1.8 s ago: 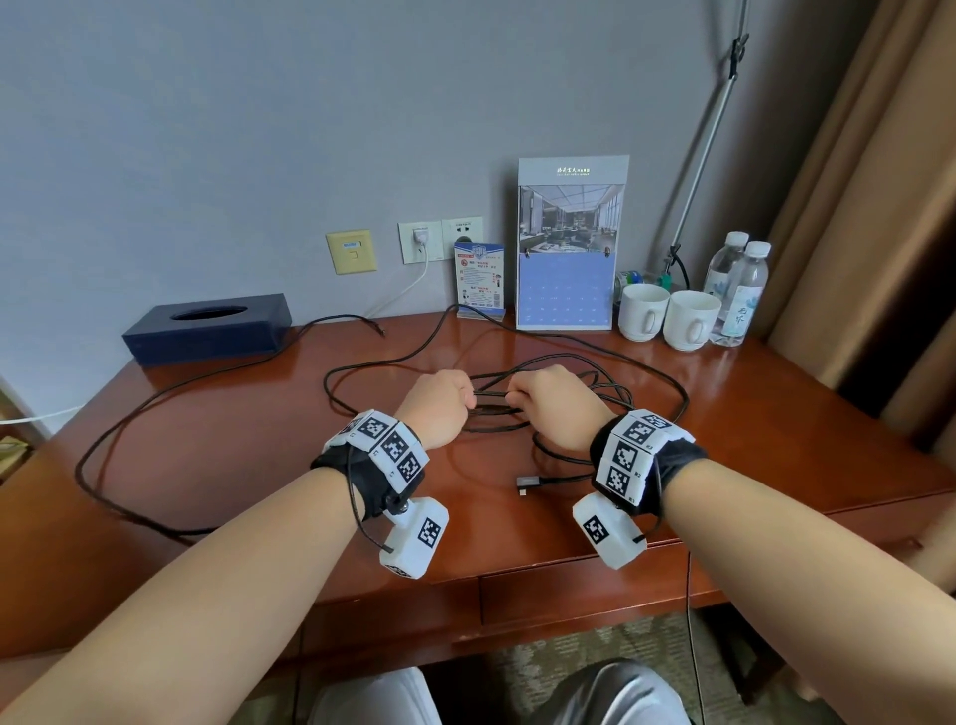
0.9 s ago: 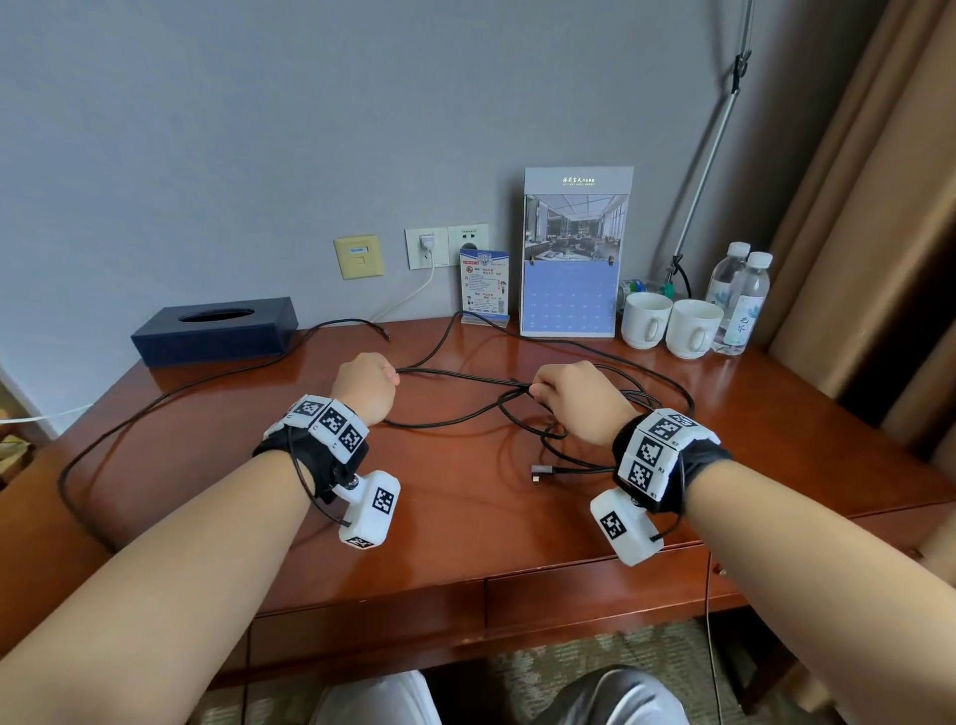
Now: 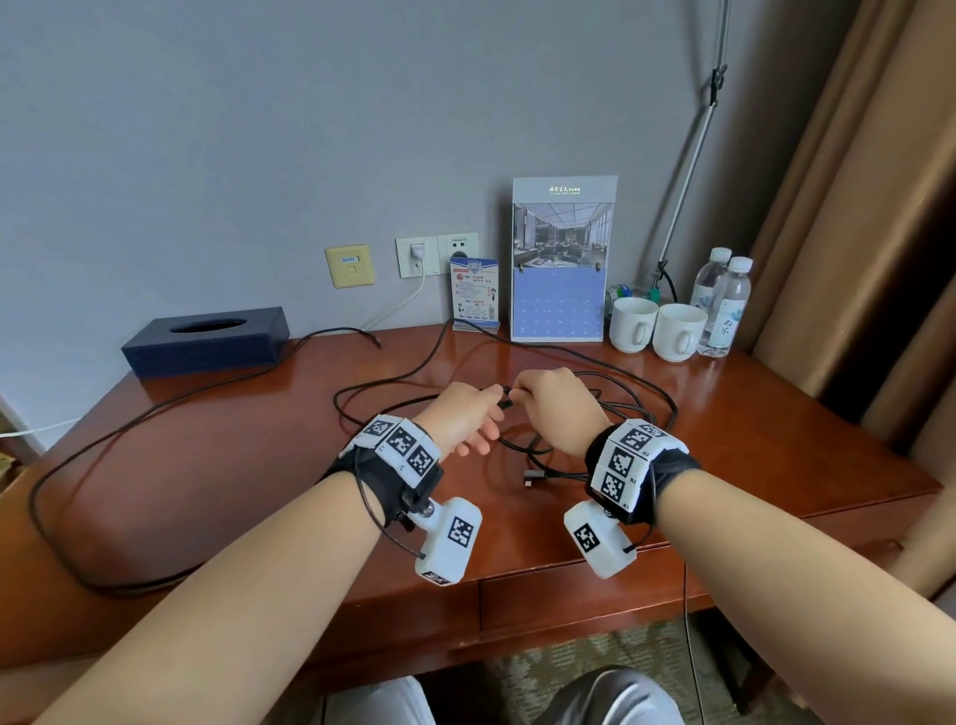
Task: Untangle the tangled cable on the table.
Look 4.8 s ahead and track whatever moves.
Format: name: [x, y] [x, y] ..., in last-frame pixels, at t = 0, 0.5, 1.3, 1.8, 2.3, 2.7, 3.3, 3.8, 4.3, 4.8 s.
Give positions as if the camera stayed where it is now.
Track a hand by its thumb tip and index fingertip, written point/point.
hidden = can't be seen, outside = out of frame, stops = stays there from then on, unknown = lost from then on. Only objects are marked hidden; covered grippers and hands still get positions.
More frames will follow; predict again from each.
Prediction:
long black cable: [506, 395] [493, 399] [483, 377] [494, 375] [493, 376] [509, 391] [503, 381] [512, 375] [518, 368] [530, 385]
left hand: [497, 387]/[503, 420] [479, 386]/[490, 399] [393, 359]/[406, 358] [366, 347]/[377, 348] [446, 369]/[449, 369] [502, 386]/[513, 402] [457, 368]/[468, 369] [428, 357]/[441, 351] [412, 345]/[426, 333] [504, 376]/[509, 383]
right hand: [516, 392]/[518, 402] [507, 400]/[511, 409] [528, 391]/[533, 403] [544, 390]/[552, 404] [531, 387]/[536, 397] [521, 394]/[517, 403] [535, 388]/[540, 395] [554, 385]/[557, 393] [569, 383]/[576, 395] [548, 386]/[551, 399]

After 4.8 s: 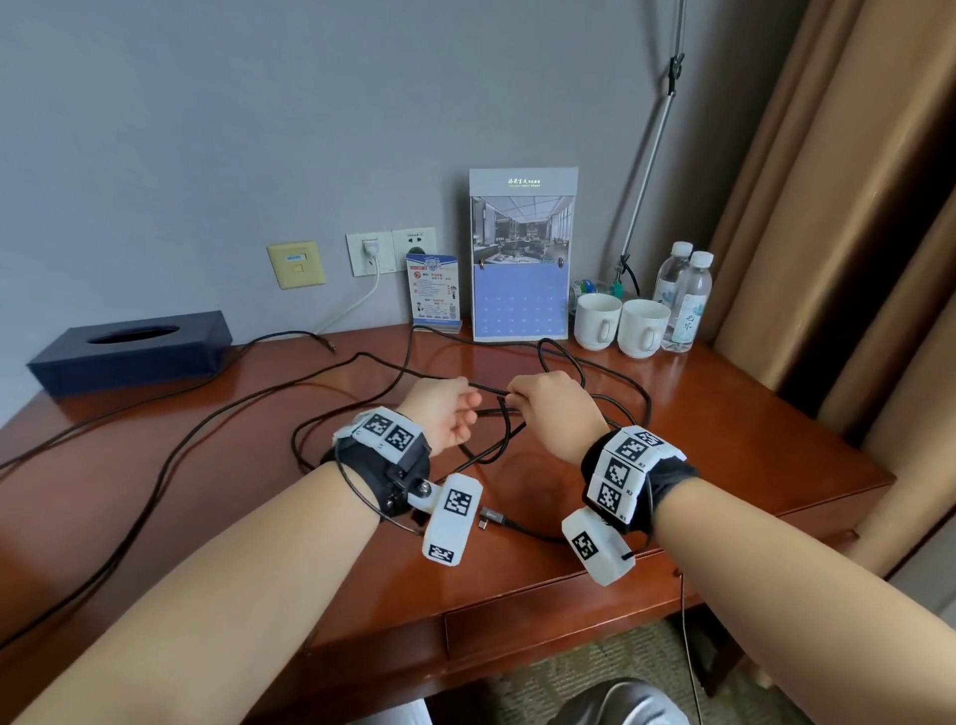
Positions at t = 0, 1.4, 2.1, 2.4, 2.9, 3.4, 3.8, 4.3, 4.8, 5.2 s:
long black cable: [493, 393] [518, 369] [521, 365] [521, 370] [561, 393] [607, 402] [616, 411] [620, 378] [600, 361] [587, 382]
left hand: [465, 384]/[471, 391] [433, 344]/[448, 342] [401, 341]/[413, 337] [411, 352]/[426, 360] [546, 383]/[564, 373] [580, 399]/[582, 399] [602, 403]/[597, 415] [605, 372]/[607, 388] [575, 376]/[574, 389] [567, 387]/[566, 402]
right hand: [511, 395]/[515, 407] [556, 384]/[563, 392] [573, 378]/[586, 388] [581, 379]/[590, 389] [586, 397]/[563, 388] [668, 365]/[638, 352] [638, 424]/[638, 397] [654, 375]/[654, 389] [687, 335]/[673, 359] [668, 352]/[665, 349]

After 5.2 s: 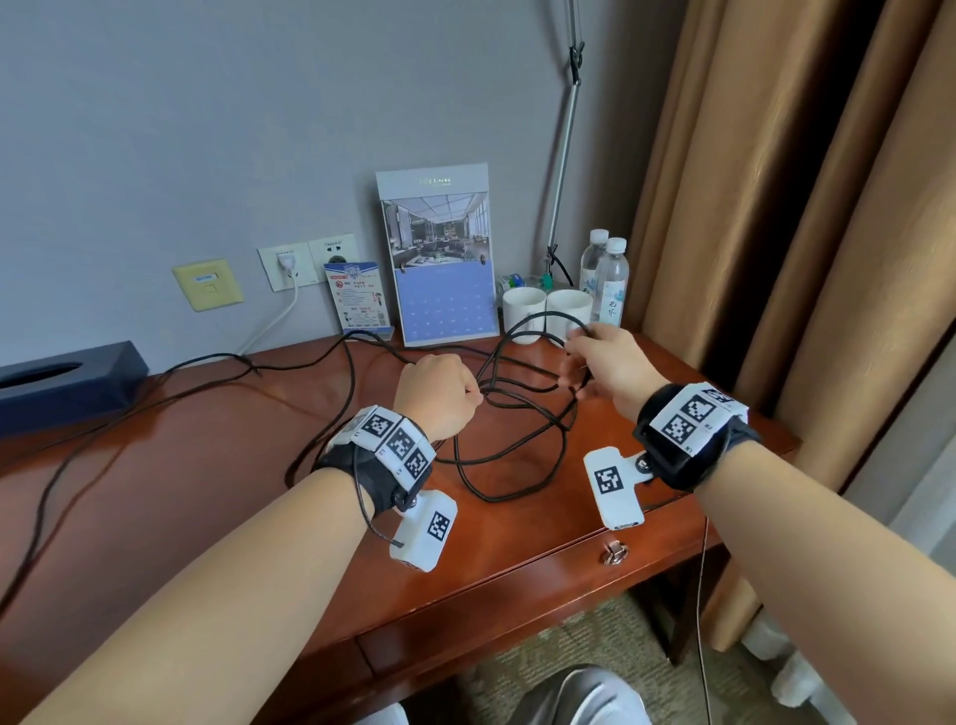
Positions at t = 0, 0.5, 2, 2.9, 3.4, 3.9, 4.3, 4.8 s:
long black cable: [496, 381] [483, 399] [453, 371] [440, 395] [450, 393] [445, 390] [433, 377] [419, 370]
left hand: [477, 388]/[478, 403] [476, 391]/[475, 411] [408, 376]/[415, 382] [383, 432]/[369, 461] [434, 404]/[447, 420] [387, 406]/[402, 431] [357, 391]/[374, 412] [323, 384]/[341, 405]
right hand: [570, 343]/[568, 340] [504, 395]/[485, 401] [505, 369]/[515, 375] [483, 372]/[483, 372] [461, 388]/[461, 386] [490, 382]/[498, 389] [490, 371]/[496, 378] [498, 362]/[501, 369]

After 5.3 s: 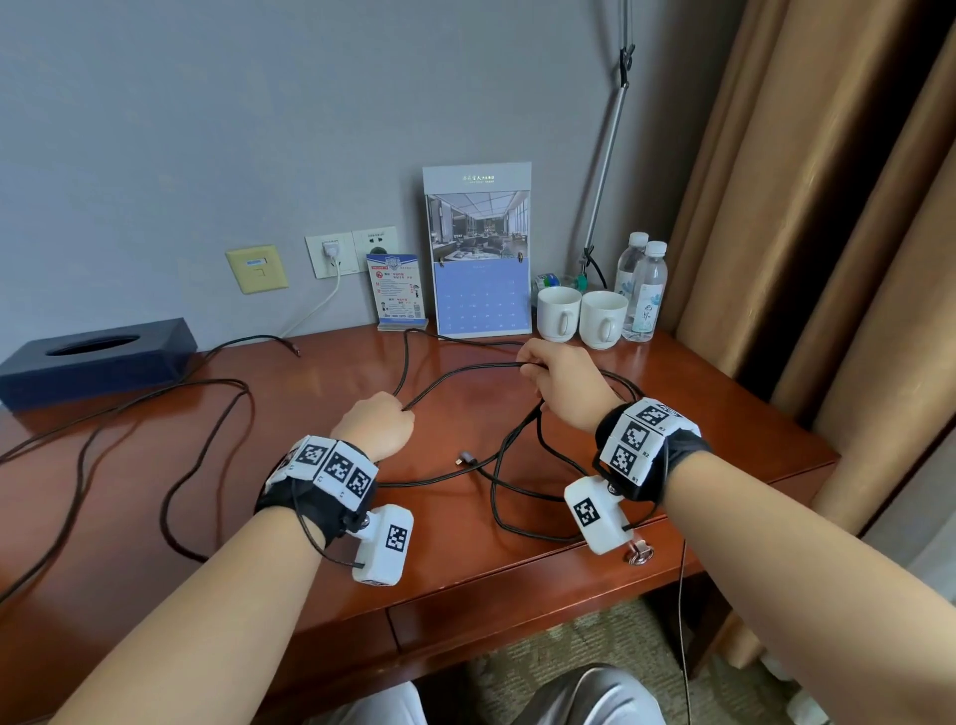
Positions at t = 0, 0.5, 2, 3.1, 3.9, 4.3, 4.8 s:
long black cable: [466, 368] [516, 383] [515, 412] [514, 368] [514, 383] [507, 388] [475, 367]
left hand: [403, 413]/[397, 434] [502, 380]/[501, 404] [499, 369]/[491, 367] [508, 355]/[496, 378] [504, 337]/[503, 365] [503, 347]/[502, 374] [453, 309]/[465, 332]
right hand: [527, 366]/[520, 368] [519, 387]/[513, 392] [521, 374]/[497, 376] [558, 331]/[565, 335] [542, 346]/[522, 339] [533, 341]/[513, 337] [533, 377]/[539, 385]

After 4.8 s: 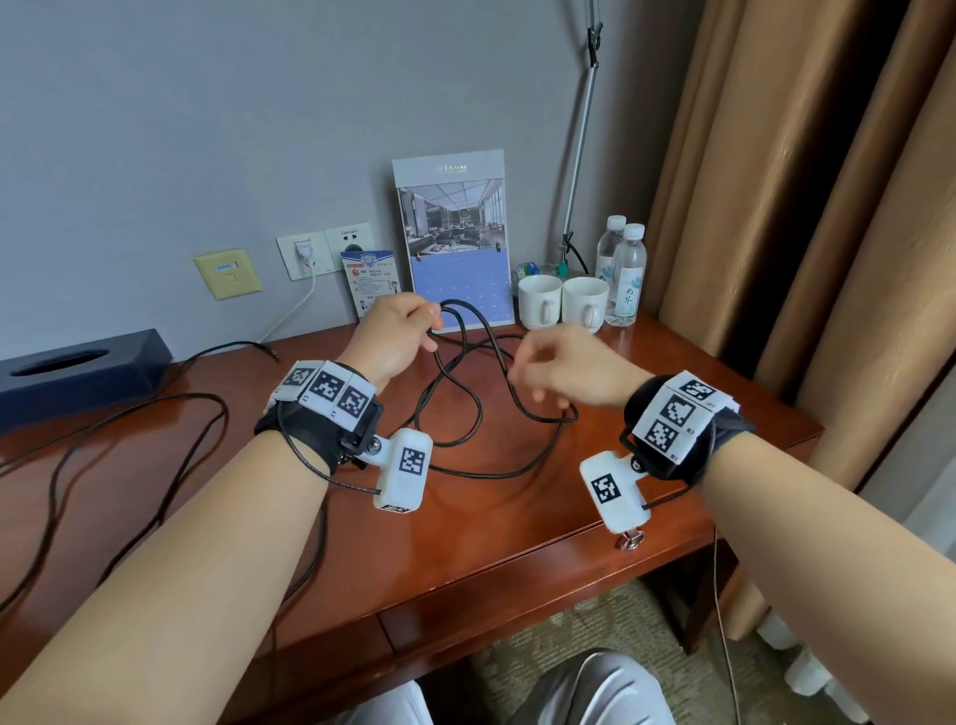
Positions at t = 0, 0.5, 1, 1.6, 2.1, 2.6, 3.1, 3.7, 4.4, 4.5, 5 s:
long black cable: [456, 363] [441, 355] [456, 363] [475, 379] [480, 373] [477, 374] [462, 367] [449, 363] stops
left hand: [430, 305]/[442, 327] [414, 292]/[427, 312] [435, 303]/[448, 325] [471, 340]/[474, 360] [469, 340]/[474, 363] [440, 438]/[444, 430] [424, 418]/[427, 428] [346, 402]/[344, 406] [428, 364]/[438, 376] [397, 363]/[408, 367] [337, 390]/[335, 402]
right hand: [514, 370]/[520, 377] [538, 448]/[531, 454] [552, 390]/[550, 367] [551, 337]/[547, 347] [489, 377]/[497, 392] [521, 365]/[505, 369] [540, 343]/[522, 339] [561, 332]/[546, 333] [563, 333]/[547, 333] [566, 334]/[554, 337] [574, 333]/[564, 336]

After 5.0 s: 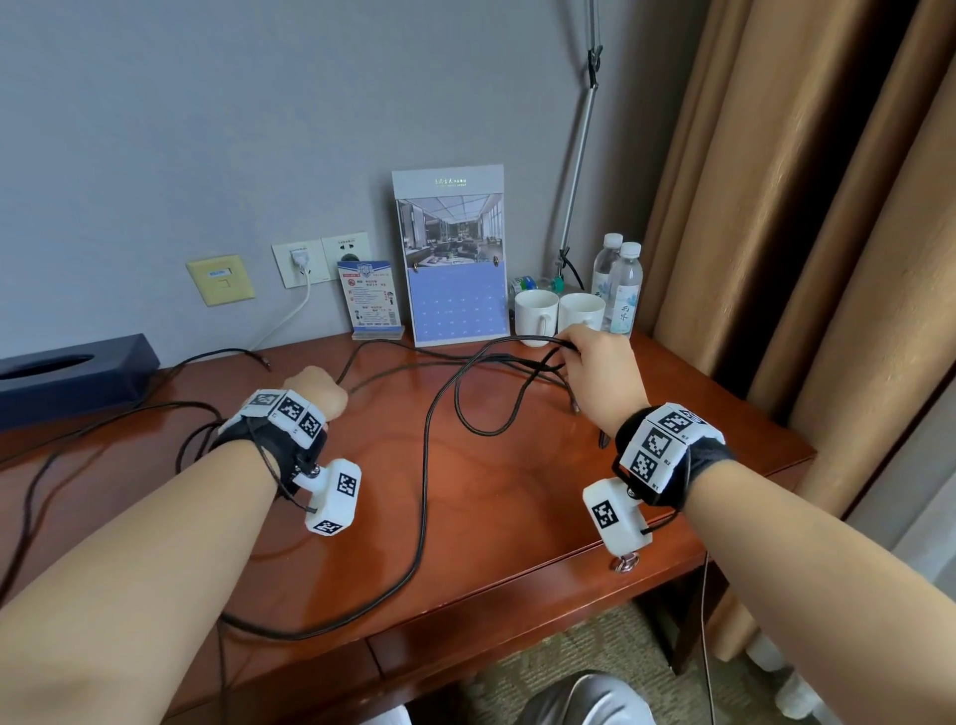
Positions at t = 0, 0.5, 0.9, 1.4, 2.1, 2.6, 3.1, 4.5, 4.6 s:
long black cable: [453, 377] [480, 366] [491, 363] [482, 363] [487, 358] [526, 375] [507, 367] [457, 361] [453, 362]
left hand: [329, 402]/[328, 414] [457, 382]/[486, 359] [478, 384]/[489, 374] [403, 349]/[403, 342] [453, 347]/[444, 332] [534, 340]/[538, 352] [489, 340]/[494, 355] [436, 329]/[434, 354] [428, 333]/[423, 360]
right hand: [572, 351]/[561, 353] [571, 339]/[553, 334] [580, 333]/[565, 333] [605, 340]/[588, 334] [594, 343]/[583, 342] [556, 358]/[544, 357] [590, 339]/[575, 328] [524, 368]/[530, 379] [520, 370]/[525, 378]

